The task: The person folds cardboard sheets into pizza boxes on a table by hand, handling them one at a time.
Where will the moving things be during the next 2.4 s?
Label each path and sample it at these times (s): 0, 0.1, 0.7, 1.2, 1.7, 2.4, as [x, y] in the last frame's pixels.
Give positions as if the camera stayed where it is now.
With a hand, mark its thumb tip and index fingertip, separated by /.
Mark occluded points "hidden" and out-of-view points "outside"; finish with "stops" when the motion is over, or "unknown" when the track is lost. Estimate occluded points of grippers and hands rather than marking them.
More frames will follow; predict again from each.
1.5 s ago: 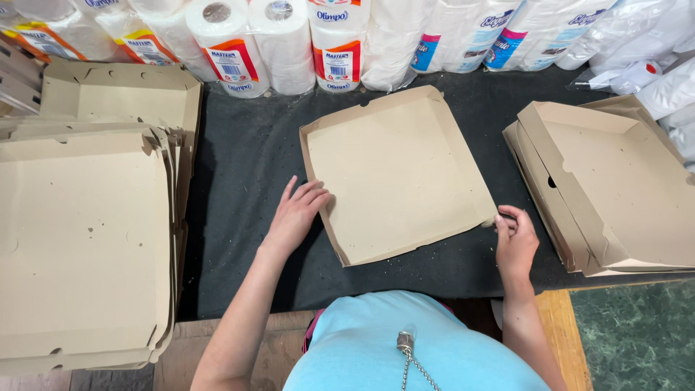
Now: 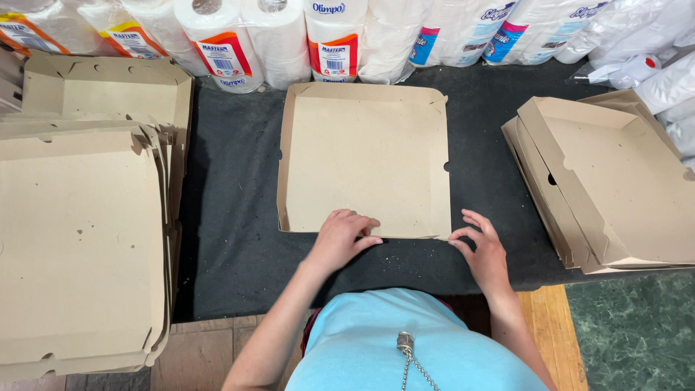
brown cardboard pizza box tray: [365, 161] [365, 162] [371, 175] [359, 169] [366, 177] [366, 175]
left hand: [377, 235]/[375, 224] [353, 216]/[363, 207] [361, 253]/[349, 243] [387, 243]/[374, 239] [395, 259]/[393, 229] [339, 225]/[321, 189]
right hand: [452, 241]/[452, 240] [457, 237]/[458, 237] [443, 236]/[451, 214] [429, 249]/[430, 247] [462, 231]/[460, 228] [402, 213]/[426, 184]

